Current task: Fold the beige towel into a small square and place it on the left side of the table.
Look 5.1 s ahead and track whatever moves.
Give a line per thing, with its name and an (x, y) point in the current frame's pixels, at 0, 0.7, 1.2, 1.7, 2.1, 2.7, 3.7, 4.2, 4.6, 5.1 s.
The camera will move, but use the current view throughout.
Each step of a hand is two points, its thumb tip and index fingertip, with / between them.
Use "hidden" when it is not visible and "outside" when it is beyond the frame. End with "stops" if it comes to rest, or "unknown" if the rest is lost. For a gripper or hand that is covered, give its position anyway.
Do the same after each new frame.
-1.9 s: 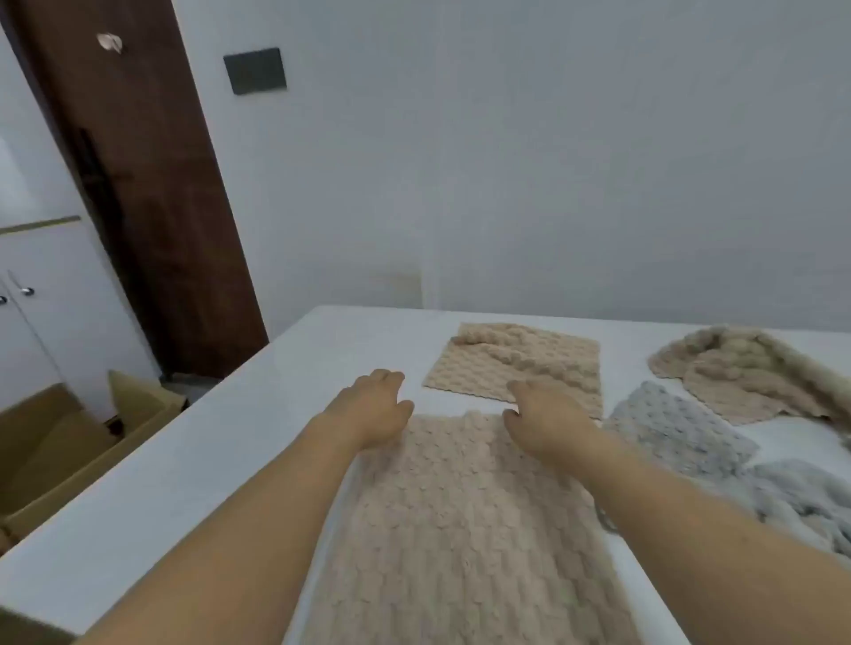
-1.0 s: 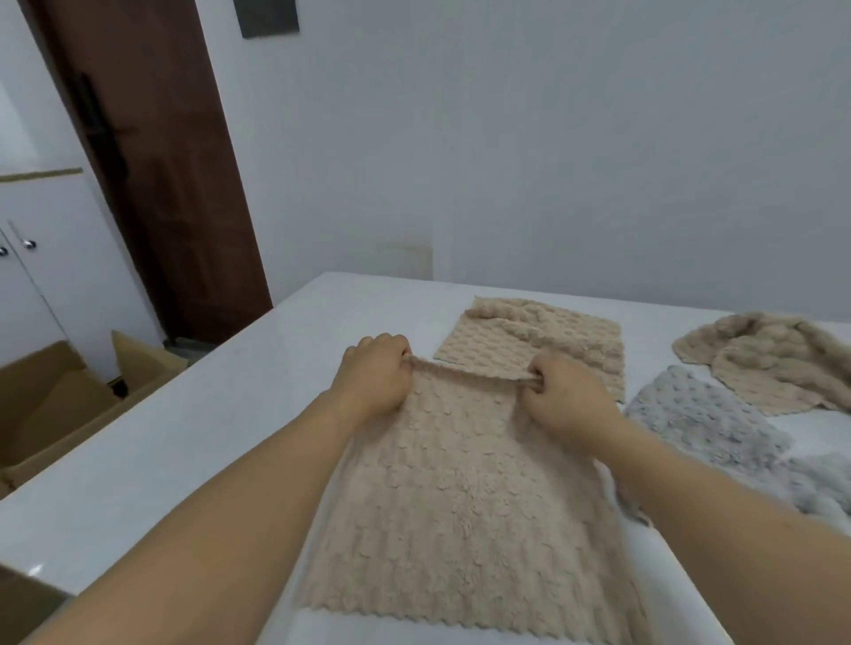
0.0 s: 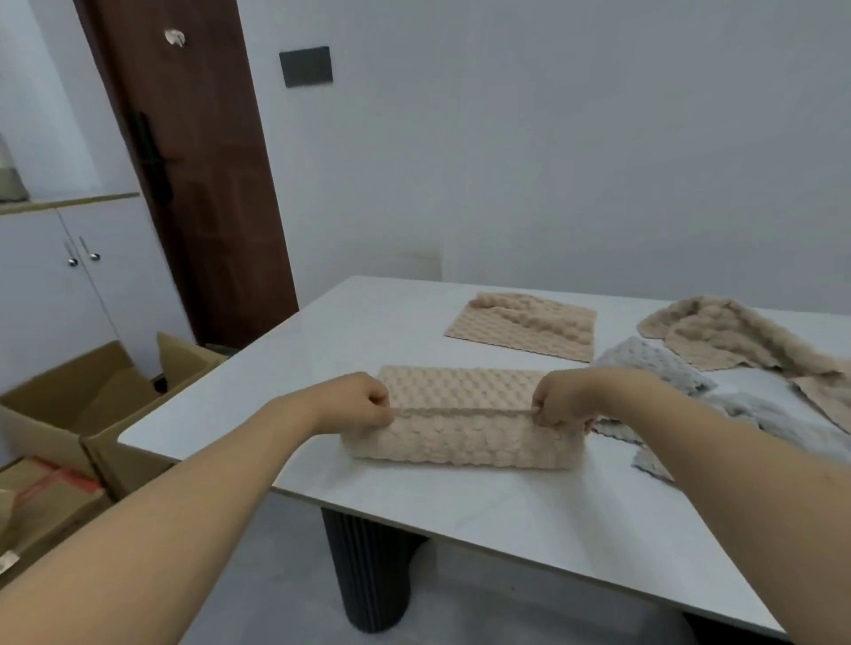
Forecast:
beige textured towel: (465, 423) (462, 398) (464, 396) (460, 396) (453, 400) (471, 397) (448, 396) (442, 389) (440, 384) (445, 392)
left hand: (391, 416)/(374, 424) (400, 363)/(402, 363) (400, 360)/(404, 365) (387, 354)/(394, 360) (375, 362)/(386, 367) (467, 399)/(448, 364) (411, 401)/(395, 372) (413, 418)/(410, 378) (371, 407)/(398, 374) (385, 429)/(401, 421)
right hand: (543, 417)/(548, 422) (525, 368)/(529, 364) (535, 356)/(527, 361) (524, 364)/(526, 362) (517, 361)/(518, 372) (506, 354)/(517, 368) (490, 384)/(497, 363) (489, 376)/(493, 365) (449, 387)/(483, 370) (485, 386)/(494, 364)

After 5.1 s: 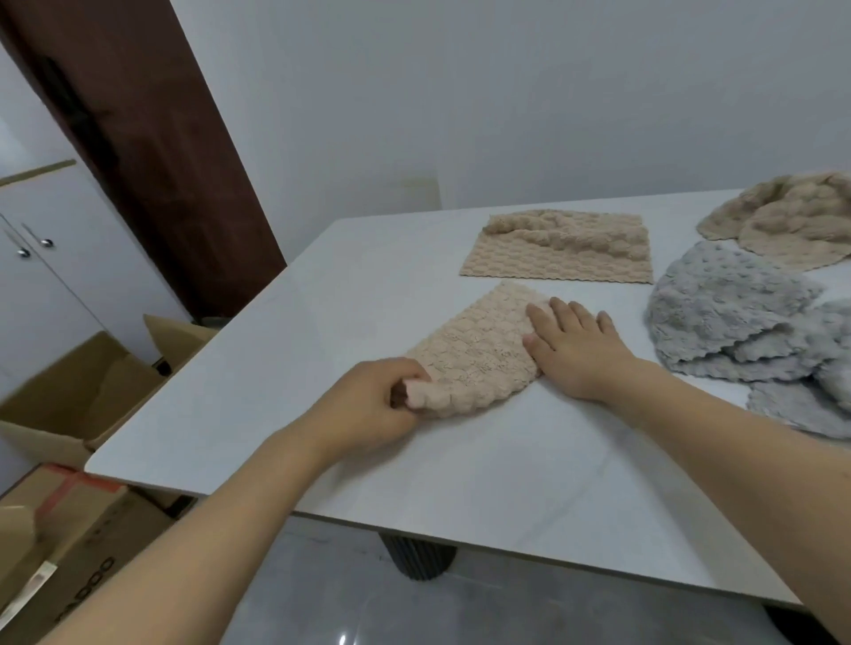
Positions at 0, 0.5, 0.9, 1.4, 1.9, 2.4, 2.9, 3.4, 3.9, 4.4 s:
beige textured towel: (479, 348) (480, 360) (475, 353) (511, 330) (503, 337) (501, 337) (512, 332) (509, 330) (507, 320) (507, 322)
left hand: (411, 410)/(430, 397) (430, 441)/(460, 385) (436, 425)/(445, 398) (492, 286)/(502, 264) (484, 299)/(488, 294) (480, 304)/(476, 301) (498, 295)/(499, 287) (490, 302)/(490, 310) (482, 280)/(483, 278) (472, 290)/(476, 279)
right hand: (527, 333)/(531, 303) (514, 333)/(513, 300) (516, 333)/(515, 300) (549, 286)/(529, 293) (531, 300)/(554, 319) (529, 304)/(551, 315) (559, 310)/(550, 305) (564, 295)/(545, 291) (536, 281)/(554, 312) (550, 283)/(560, 298)

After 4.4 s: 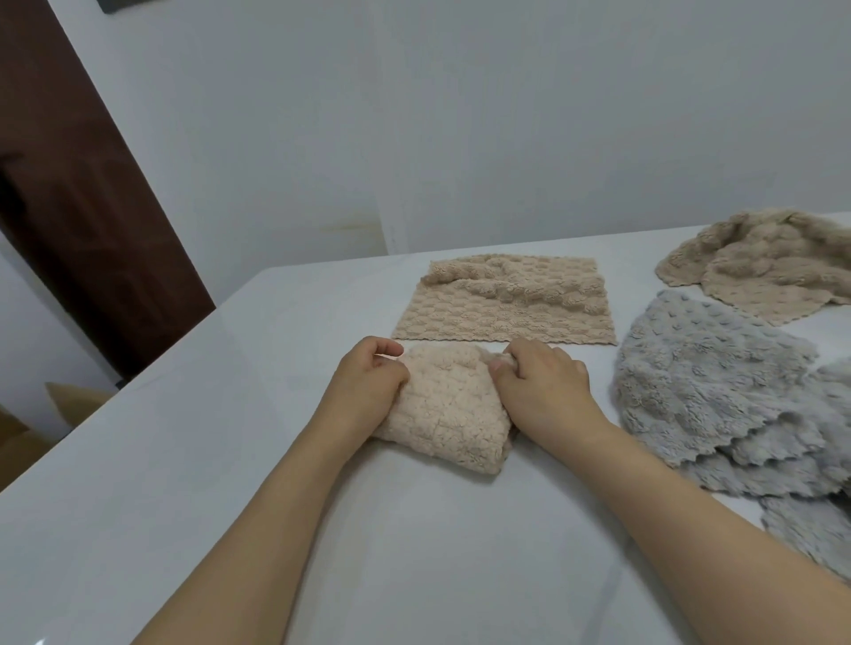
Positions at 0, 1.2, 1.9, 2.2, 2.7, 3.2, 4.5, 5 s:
beige textured towel: (445, 406) (441, 413) (448, 397) (436, 374) (425, 374) (436, 375) (439, 382) (451, 383)
left hand: (400, 365)/(405, 350) (418, 386)/(411, 371) (416, 378)/(406, 386) (392, 353)/(382, 346) (380, 342)/(366, 333) (452, 396)/(407, 360) (445, 418)/(423, 391) (416, 357)/(399, 348)
right hand: (495, 353)/(508, 371) (442, 334)/(471, 358) (434, 321)/(459, 346) (443, 306)/(466, 336) (444, 303)/(464, 338) (462, 314)/(468, 328) (452, 312)/(476, 331) (483, 356)/(504, 380)

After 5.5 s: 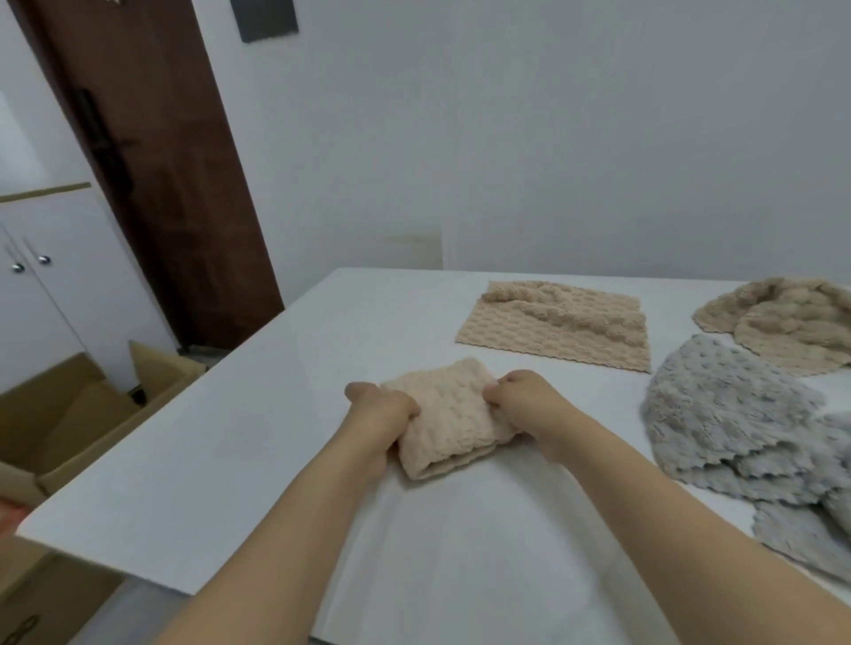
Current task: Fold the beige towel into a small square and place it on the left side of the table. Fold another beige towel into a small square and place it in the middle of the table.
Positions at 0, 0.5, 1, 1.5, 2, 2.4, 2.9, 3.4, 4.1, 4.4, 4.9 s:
beige textured towel: (448, 418) (298, 327) (283, 330) (292, 333) stops
beige textured towel: (558, 323) (558, 323) (558, 323) (558, 323) (558, 323) (558, 323) (558, 321) (550, 328) (499, 381) (492, 410) (461, 483)
left hand: (414, 408)/(381, 396) (284, 310)/(290, 303) (267, 316)/(274, 312) (285, 314)/(293, 305) (303, 328)/(292, 309) (329, 313)/(324, 292) (513, 342)/(512, 323) (489, 339)/(492, 346) (453, 309)/(432, 304) (418, 257)/(407, 260) (383, 373)/(372, 373)
right hand: (485, 394)/(491, 402) (340, 337)/(329, 322) (312, 325)/(315, 324) (287, 355)/(322, 317) (295, 358)/(325, 315) (399, 330)/(414, 305) (559, 327)/(576, 309) (539, 351)/(558, 321) (638, 286)/(633, 297) (655, 233)/(654, 253) (558, 355)/(540, 357)

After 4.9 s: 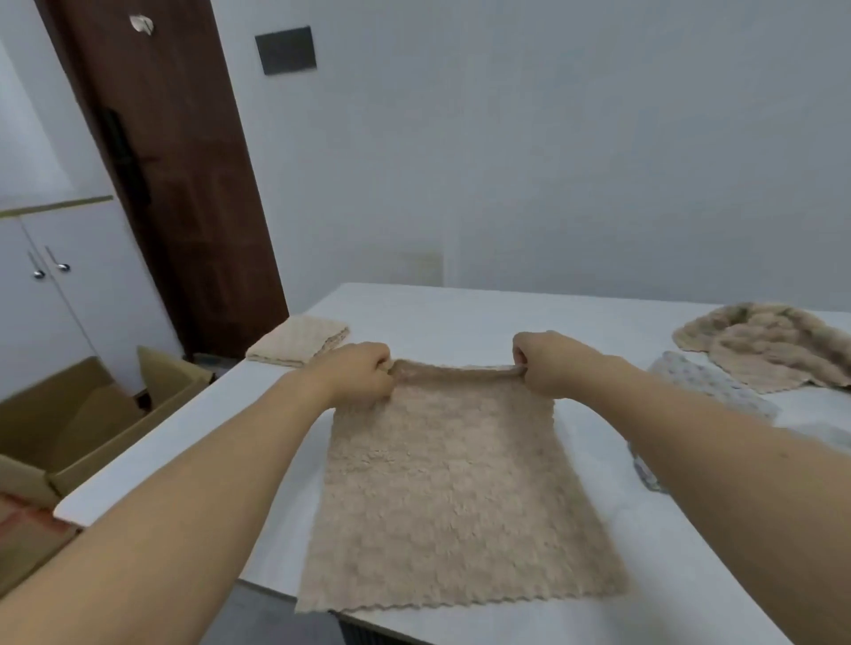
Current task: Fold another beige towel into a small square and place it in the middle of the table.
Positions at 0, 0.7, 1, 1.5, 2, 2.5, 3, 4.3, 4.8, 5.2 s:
beige textured towel: (455, 485) (449, 420) (446, 424) (451, 425) (462, 414) (481, 448) (470, 455) (480, 447) stops
left hand: (385, 378)/(376, 378) (367, 383)/(382, 372) (363, 447)/(376, 436) (394, 455)/(403, 447) (413, 391)/(410, 386) (420, 400)/(403, 416) (398, 421)/(386, 428) (452, 445)/(441, 408) (512, 449)/(481, 406) (418, 497)/(444, 438)
right hand: (542, 366)/(526, 368) (539, 397)/(520, 386) (550, 462)/(530, 450) (531, 472)/(515, 441) (554, 405)/(545, 409) (563, 360)/(585, 390) (552, 391)/(558, 410) (517, 419)/(514, 389) stops

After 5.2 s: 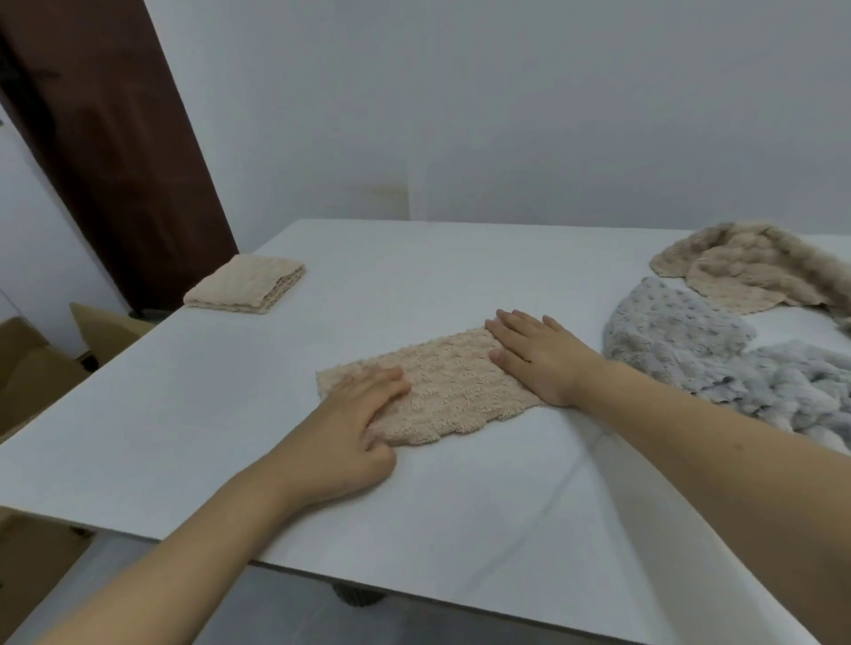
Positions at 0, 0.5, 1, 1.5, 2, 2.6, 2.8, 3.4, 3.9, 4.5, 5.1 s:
beige textured towel: (445, 386) (436, 381) (481, 362) (491, 365) (481, 359) (479, 358) (483, 359) (488, 360) (481, 361) (479, 359) (472, 362)
left hand: (387, 442)/(414, 378) (337, 418)/(381, 399) (464, 306)/(481, 299) (515, 328)/(511, 315) (462, 311)/(464, 304) (451, 324)/(453, 317) (454, 326)/(455, 320) (449, 325)/(444, 318) (454, 322)/(453, 319) (446, 347)/(430, 346) (445, 344)/(416, 350)
right hand: (497, 350)/(492, 319) (501, 367)/(493, 348) (570, 317)/(551, 316) (550, 318)/(543, 329) (530, 325)/(518, 340) (516, 323)/(526, 333) (502, 320)/(507, 344) (488, 312)/(513, 331) (480, 309)/(500, 326) (487, 304)/(506, 322) (498, 318)/(512, 327)

